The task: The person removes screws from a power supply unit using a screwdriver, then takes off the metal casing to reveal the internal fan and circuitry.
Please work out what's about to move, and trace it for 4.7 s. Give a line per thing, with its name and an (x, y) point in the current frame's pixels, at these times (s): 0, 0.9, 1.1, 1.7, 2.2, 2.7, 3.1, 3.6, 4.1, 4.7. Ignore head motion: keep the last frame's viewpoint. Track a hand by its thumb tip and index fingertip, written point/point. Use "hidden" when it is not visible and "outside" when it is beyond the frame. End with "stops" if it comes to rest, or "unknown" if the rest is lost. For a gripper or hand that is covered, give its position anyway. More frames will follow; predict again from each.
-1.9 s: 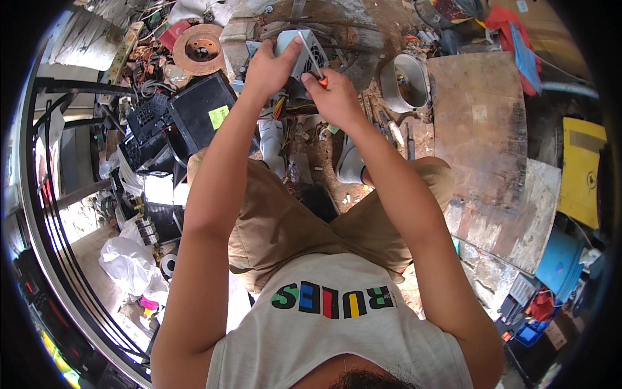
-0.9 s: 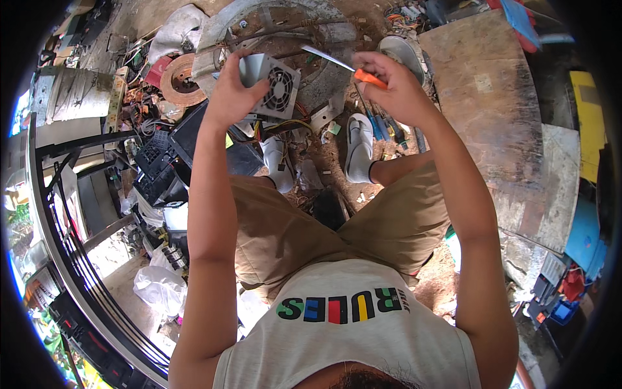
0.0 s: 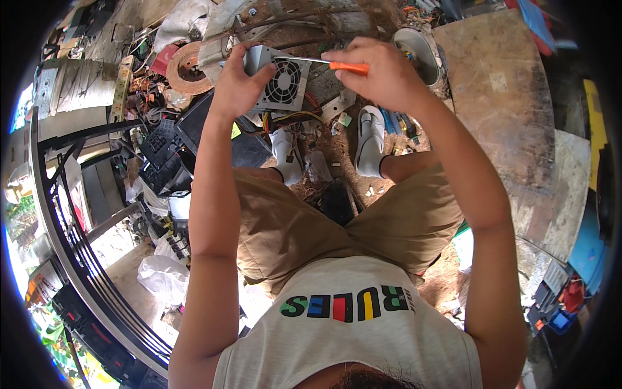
orange-handled screwdriver: (330, 64) (333, 48) (326, 52) (338, 68) (338, 66) (340, 62) (330, 44) (332, 47) (344, 52) (334, 43)
right hand: (339, 68)/(328, 49) (346, 43)/(343, 53) (336, 60)/(326, 38) (339, 68)/(328, 50) (337, 63)/(327, 51) (336, 61)/(326, 52) (337, 34)/(331, 28) (344, 43)/(352, 58) (357, 50)/(361, 46) (355, 34)/(351, 16)

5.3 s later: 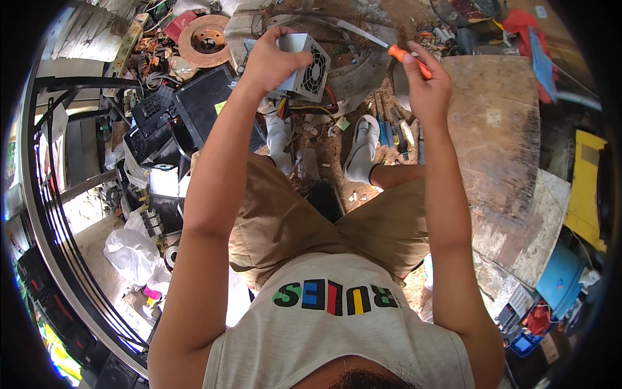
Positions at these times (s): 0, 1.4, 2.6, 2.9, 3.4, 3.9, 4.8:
orange-handled screwdriver: (392, 49) (376, 81) (352, 63) (356, 64) (354, 61) (361, 64) (343, 64)
power supply unit with circuit board and wires: (293, 70) (280, 76) (276, 83) (278, 83) (276, 82) (280, 83) (279, 86)
grey metal cover with fan grille: (308, 68) (294, 75) (285, 81) (287, 81) stops
left hand: (310, 57)/(293, 38) (291, 61)/(290, 35) (300, 73)/(290, 51) (302, 73)/(292, 49) (303, 75)/(290, 47) (305, 73)/(294, 48) (305, 75)/(294, 51)
right hand: (403, 55)/(407, 45) (384, 90)/(380, 72) (358, 76)/(348, 58) (361, 61)/(369, 62) (362, 55)/(364, 73) (364, 52)/(367, 73) (354, 68)/(353, 54)

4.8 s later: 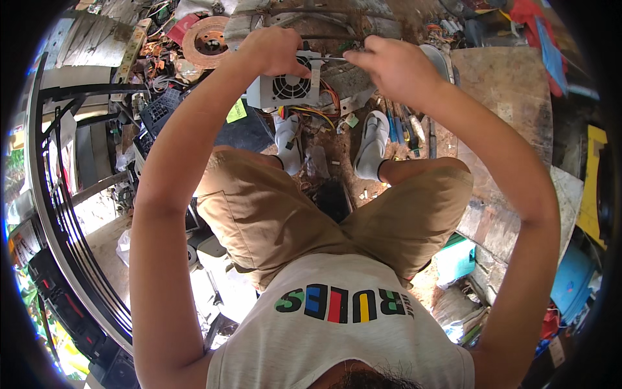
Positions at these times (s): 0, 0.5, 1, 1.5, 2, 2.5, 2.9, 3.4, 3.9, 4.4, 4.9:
orange-handled screwdriver: (342, 59) (338, 57) (344, 53) (354, 52) (357, 55) (381, 58) (321, 44) (363, 65) (362, 90) stops
power supply unit with circuit board and wires: (281, 85) (283, 83) (280, 83) (281, 79) (281, 80) (280, 79) (283, 78) (285, 74) (290, 75) stops
grey metal cover with fan grille: (290, 83) (293, 80) (290, 82) (291, 79) (291, 79) (290, 78) (291, 73) (290, 68) (296, 72) stops
left hand: (305, 72)/(294, 48) (307, 71)/(295, 47) (307, 70)/(293, 46) (306, 67)/(293, 44) (306, 69)/(291, 42) (304, 70)/(290, 46) (279, 63)/(293, 41) (276, 103)/(267, 27) (286, 96)/(290, 42) (279, 96)/(289, 46) (288, 93)/(296, 48)
right hand: (354, 63)/(352, 49) (355, 70)/(351, 54) (366, 57)/(353, 42) (366, 54)/(379, 55) (371, 60)/(367, 44) (375, 65)/(374, 63) (306, 46)/(318, 65) (362, 77)/(362, 53) (375, 95)/(368, 82) (378, 91)/(372, 80) (368, 87)/(367, 95)

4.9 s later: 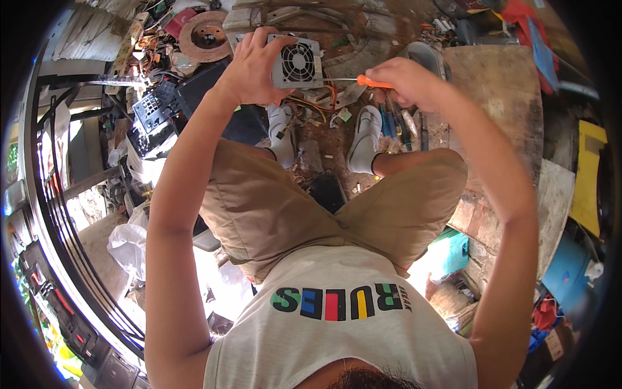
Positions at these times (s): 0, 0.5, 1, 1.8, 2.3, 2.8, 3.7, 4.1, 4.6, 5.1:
orange-handled screwdriver: (361, 80) (358, 63) (356, 68) (346, 77) (344, 84) (352, 87) (354, 81) (361, 77) (353, 78) (362, 71)
power supply unit with circuit board and wires: (292, 66) (293, 63) (291, 66) (280, 74) (279, 78) (280, 78) (250, 91) (246, 96) stops
grey metal cover with fan grille: (297, 62) (298, 61) (293, 62) (284, 69) (287, 71) (291, 69) (302, 74) (301, 74) (305, 71) (305, 70)
left hand: (285, 84)/(295, 39) (287, 82)/(293, 37) (281, 82)/(284, 33) (298, 54)/(276, 28) (299, 52)/(283, 37) (299, 52)/(283, 36) (298, 50)/(283, 44) (294, 48)/(283, 44) (297, 43)/(286, 37) (294, 44)/(286, 38)
right hand: (365, 78)/(363, 86) (369, 58)/(365, 44) (363, 61)/(366, 54) (355, 66)/(362, 60) (358, 85)/(361, 72) (359, 87)/(366, 81) (353, 86)/(346, 70) (361, 76)/(356, 65) (357, 80)/(346, 62) (378, 71)/(361, 57)

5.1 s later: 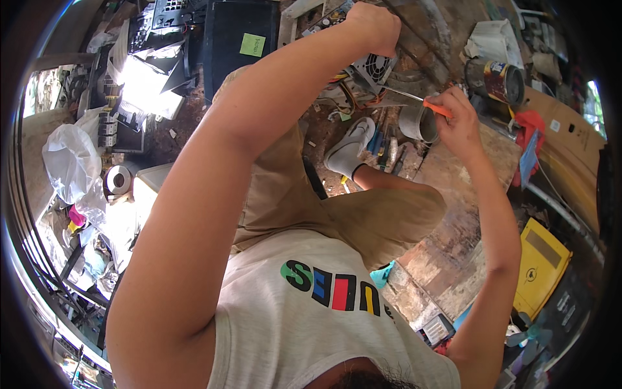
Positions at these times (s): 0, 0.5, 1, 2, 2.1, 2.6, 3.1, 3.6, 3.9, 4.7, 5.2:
orange-handled screwdriver: (425, 103) (424, 106) (426, 103) (428, 126) (421, 111) (415, 106) (418, 99) (431, 106) (429, 107) (476, 149) (432, 67)
power supply unit with circuit board and wires: (363, 64) (368, 66) (373, 68) (408, 94) (415, 106) (376, 48) (376, 48) (376, 48) (376, 48) (376, 48) (386, 52)
grey metal cover with fan grille: (375, 67) (374, 67) (374, 70) (392, 73) (406, 83) (411, 86) (413, 89) (400, 88) (400, 84) (452, 127) (366, 33)
black cooling fan: hidden hidden hidden hidden hidden (391, 77) (393, 81) (375, 37) (370, 61) (424, 83) (397, 98)
left hand: (386, 43)/(379, 32) (387, 44)/(377, 33) (389, 46)/(381, 35) (438, 88)/(428, 72) (444, 96)/(432, 81) (369, 72)/(394, 55) (367, 94)/(395, 64) (371, 70)/(364, 13) (364, 88)/(378, 36) (416, 107)/(423, 63) (391, 97)/(401, 61)
right hand: (435, 111)/(433, 94) (437, 107)/(439, 100) (439, 108)/(443, 93) (412, 119)/(417, 109) (403, 102)/(424, 87) (397, 105)/(421, 88) (393, 103)/(430, 75) (409, 101)/(426, 87) (414, 104)/(429, 93) (470, 137)/(472, 137) (400, 68)/(420, 32)

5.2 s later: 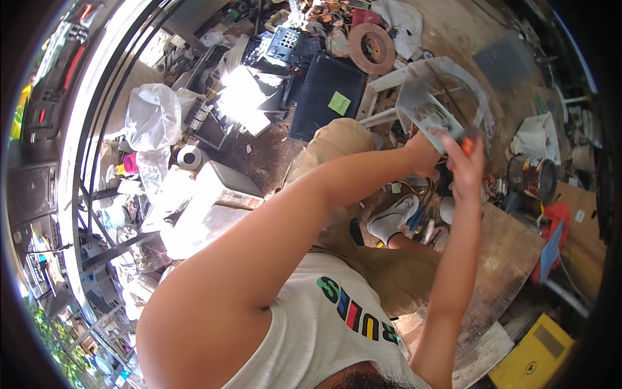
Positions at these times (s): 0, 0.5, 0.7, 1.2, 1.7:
orange-handled screwdriver: (468, 143) (433, 113) (489, 196) (469, 215) (478, 181)
power supply unit with circuit board and wires: (438, 127) (444, 132) (447, 134) (453, 151) (447, 159)
black cooling fan: (442, 175) (446, 183) (448, 187) (448, 187) hidden
left hand: (438, 173)/(451, 144) (456, 158)/(461, 136) (455, 146)/(452, 125) (433, 133)/(426, 122) (427, 172)/(419, 126)
right hand: (446, 139)/(465, 117) (408, 105)/(432, 84) (476, 190)/(485, 180) (465, 224)/(473, 212) (482, 190)/(482, 182)

